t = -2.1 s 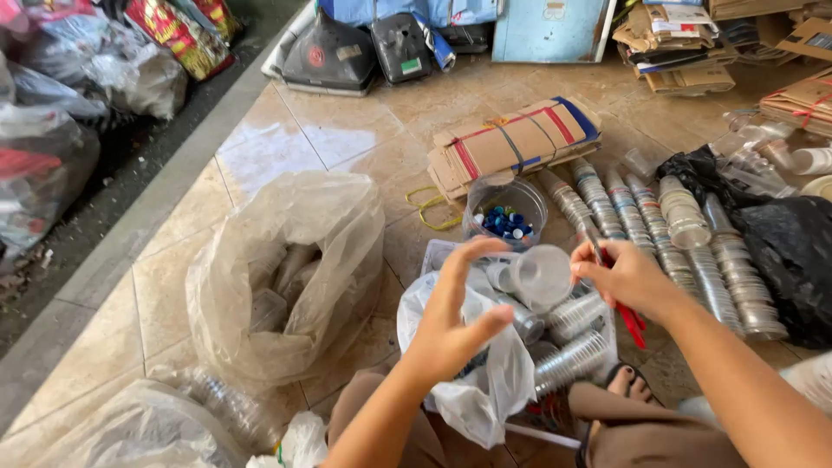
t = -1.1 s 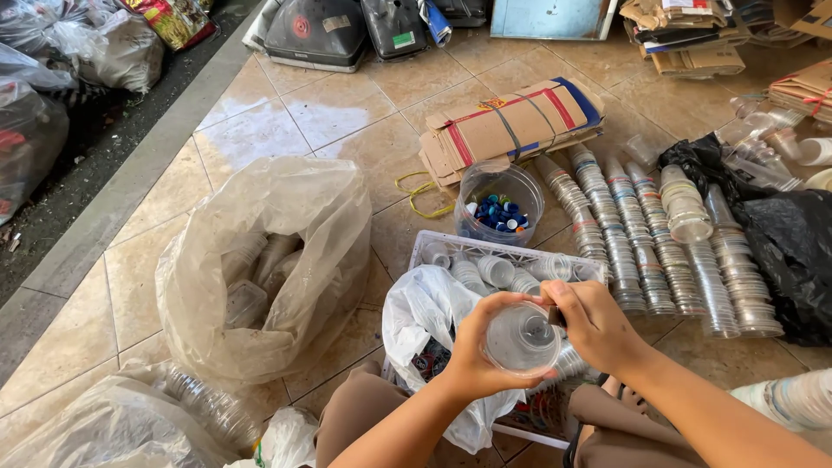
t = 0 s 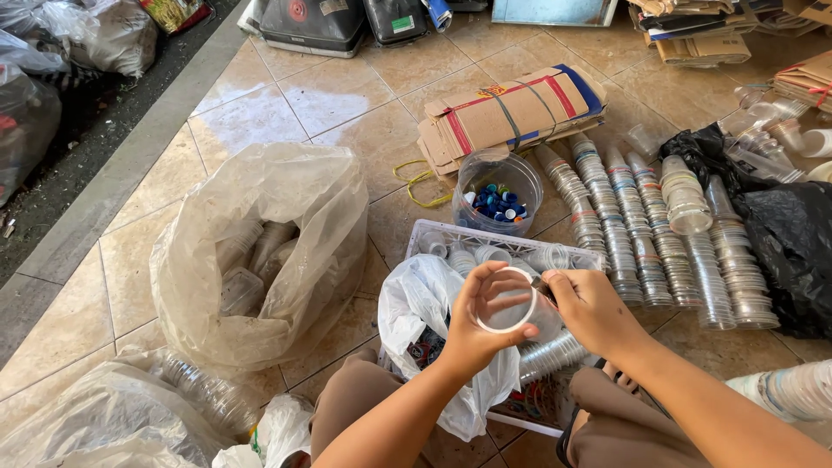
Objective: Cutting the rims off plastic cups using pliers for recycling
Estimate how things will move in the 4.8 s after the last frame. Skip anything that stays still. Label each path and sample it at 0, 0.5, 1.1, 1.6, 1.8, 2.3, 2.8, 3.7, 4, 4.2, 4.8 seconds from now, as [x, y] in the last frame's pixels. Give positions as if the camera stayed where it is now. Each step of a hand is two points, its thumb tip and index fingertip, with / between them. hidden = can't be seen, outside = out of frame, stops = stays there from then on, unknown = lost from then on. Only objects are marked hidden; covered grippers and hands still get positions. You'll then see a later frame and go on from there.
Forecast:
clear plastic cup: [508, 302] [516, 302] [535, 302] [529, 306] [520, 300] [512, 301] [509, 298] [498, 298] stops
red-handled cutting tool: [547, 292] [544, 284] [562, 281] [603, 345] [596, 345] [592, 346] [585, 345] [577, 337] [571, 340] [567, 341] [562, 335]
left hand: [543, 335]/[508, 266] [543, 321]/[501, 258] [537, 309]/[503, 258] [542, 306]/[502, 259] [534, 299]/[494, 261] [533, 296]/[488, 265] [516, 280]/[475, 261] [475, 263]/[489, 250] [467, 265]/[483, 249] [464, 262]/[485, 249] [474, 262]/[477, 249]
right hand: [550, 274]/[565, 319] [552, 272]/[572, 314] [564, 265]/[575, 306] [559, 274]/[565, 307] [552, 273]/[559, 310] [546, 278]/[554, 313] [538, 270]/[545, 307] [541, 273]/[535, 284] [538, 275]/[533, 288] [534, 276]/[528, 288] [534, 273]/[526, 281]

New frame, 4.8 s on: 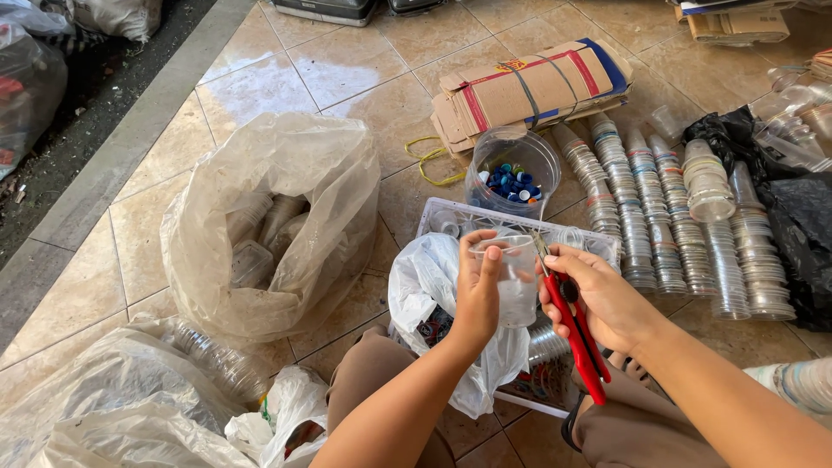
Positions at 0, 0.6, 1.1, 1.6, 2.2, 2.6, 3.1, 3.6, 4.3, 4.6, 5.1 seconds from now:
clear plastic cup: [511, 278] [511, 273] [509, 274] [511, 275] [510, 272] [506, 269] [514, 293] [456, 289] [478, 276] [518, 291] [521, 281]
red-handled cutting tool: [575, 324] [578, 321] [577, 325] [581, 323] [578, 325] [578, 327] [589, 309] [577, 273] [588, 305] [600, 324] [596, 326]
left hand: [488, 247]/[491, 233] [490, 243]/[490, 230] [512, 255]/[494, 232] [519, 255]/[498, 233] [519, 256]/[497, 237] [516, 251]/[489, 232] [489, 242]/[519, 236] [463, 256]/[459, 243] [496, 301]/[472, 227] [539, 330]/[522, 235] [556, 324]/[523, 238]
right hand: [549, 259]/[540, 267] [551, 256]/[542, 265] [551, 253]/[546, 268] [554, 256]/[551, 272] [551, 257]/[546, 274] [551, 259]/[546, 272] [554, 270]/[544, 244] [539, 281]/[539, 282] [571, 243]/[555, 276] [579, 260]/[567, 304] [574, 267]/[567, 317]

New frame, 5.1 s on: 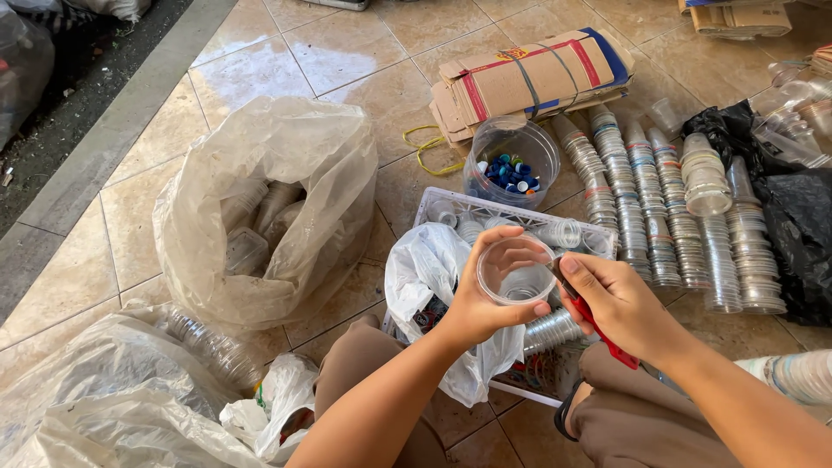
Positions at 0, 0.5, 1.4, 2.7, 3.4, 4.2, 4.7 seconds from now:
clear plastic cup: [517, 272] [516, 273] [518, 273] [488, 260] [486, 256] [478, 251] [475, 249]
red-handled cutting tool: [591, 317] [589, 315] [600, 307] [602, 334] [590, 332] stops
left hand: [552, 314]/[520, 228] [553, 313]/[518, 230] [554, 294]/[495, 227] [511, 276]/[489, 228] [504, 260]/[476, 229] [499, 250]/[469, 222] [497, 246]/[466, 223]
right hand: [570, 258]/[563, 308] [568, 252]/[563, 300] [561, 278]/[562, 284] [555, 273]/[564, 310] [549, 272]/[549, 307] [550, 266]/[550, 307] [546, 264]/[548, 307]

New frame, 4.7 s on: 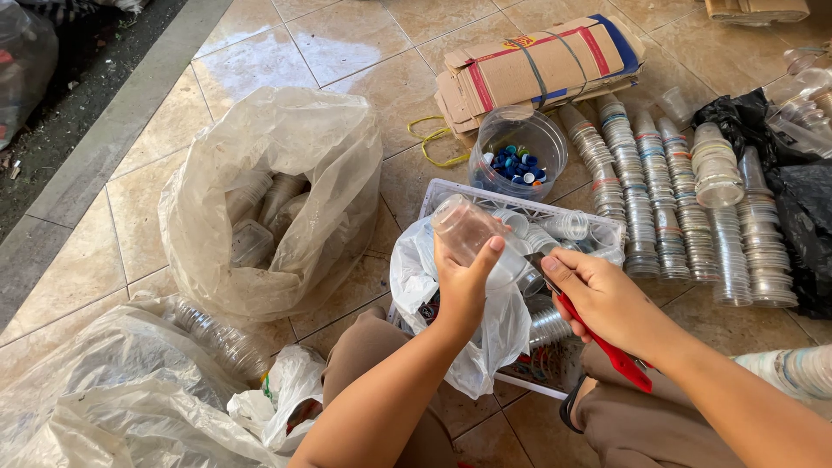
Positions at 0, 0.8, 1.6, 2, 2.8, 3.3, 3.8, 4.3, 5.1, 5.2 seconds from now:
clear plastic cup: [478, 242] [483, 241] [488, 241] [501, 236] [493, 232] [501, 236] [496, 235] [492, 231] [486, 223] [483, 221]
left hand: [502, 239]/[469, 215] [507, 237]/[472, 221] [508, 229]/[483, 220] [512, 238]/[473, 208] [509, 233]/[462, 215] [501, 246]/[463, 210] [505, 237]/[461, 214] [496, 235]/[451, 204] [484, 220]/[460, 200] [485, 222]/[455, 194]
right hand: [551, 257]/[553, 301] [551, 261]/[547, 297] [550, 263]/[544, 299] [560, 251]/[553, 282] [551, 256]/[547, 287] [554, 250]/[548, 282] [554, 252]/[548, 282] stops

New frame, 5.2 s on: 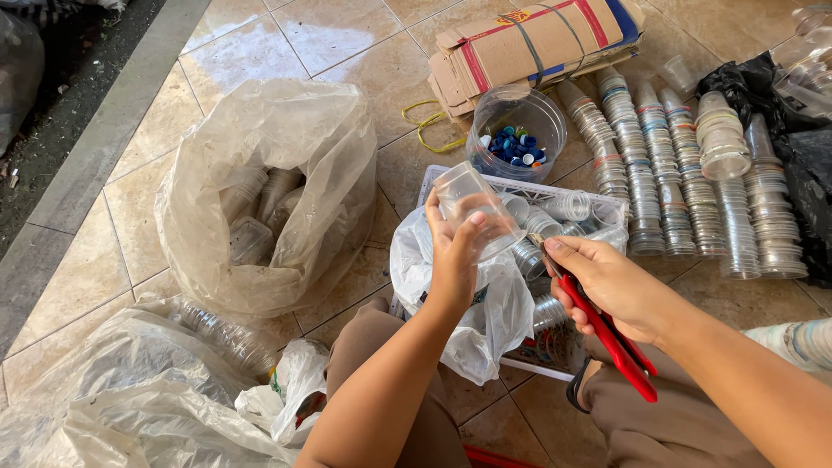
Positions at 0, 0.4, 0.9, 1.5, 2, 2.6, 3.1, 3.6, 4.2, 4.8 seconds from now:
clear plastic cup: [477, 211] [479, 214] [481, 218] [471, 217] [471, 227] [475, 220] [482, 214] [474, 213] [486, 211] [474, 217]
red-handled cutting tool: [599, 322] [596, 323] [590, 319] [596, 318] [596, 323] [592, 320] [593, 319] [604, 307] [579, 276] [583, 290]
left hand: [478, 212]/[447, 184] [491, 229]/[442, 175] [491, 233]/[440, 176] [478, 233]/[438, 179] [484, 253]/[428, 169] [486, 239]/[434, 173] [491, 231]/[443, 180] [468, 216]/[455, 186] [483, 210]/[472, 198] [449, 196]/[479, 202]
right hand: [554, 242]/[552, 273] [548, 248]/[551, 281] [540, 250]/[543, 283] [547, 245]/[549, 281] [547, 253]/[547, 285] [540, 253]/[545, 287] [543, 249]/[545, 283] [564, 227]/[561, 257] [541, 249]/[538, 254] [551, 227]/[546, 229]

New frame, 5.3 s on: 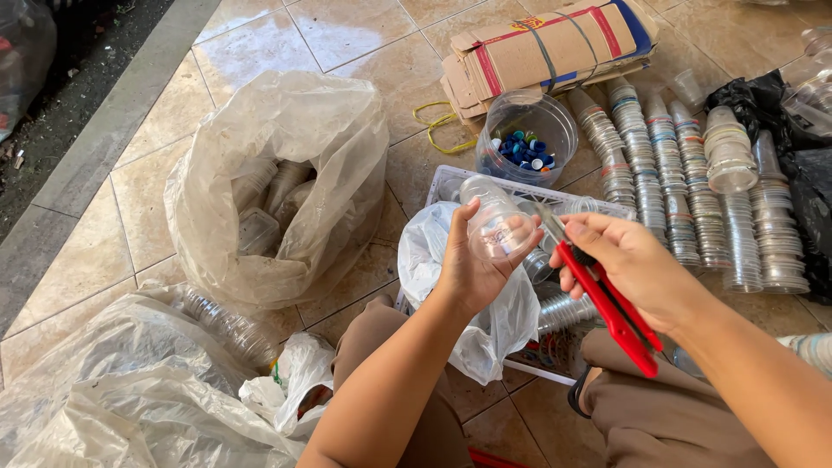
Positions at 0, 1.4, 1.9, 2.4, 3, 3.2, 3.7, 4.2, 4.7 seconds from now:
left hand: [474, 203]/[502, 205] [496, 214]/[510, 209] [490, 211]/[503, 199] [493, 211]/[507, 201] [497, 212]/[493, 194] [494, 211]/[492, 193] [505, 203]/[487, 197] [510, 206]/[490, 194] [513, 208]/[492, 195]
right hand: [576, 227]/[556, 234] [566, 241]/[562, 261] [568, 242]/[561, 258] [567, 241]/[564, 262] [566, 239]/[561, 258] [565, 240]/[561, 259] [562, 240]/[554, 256] stops

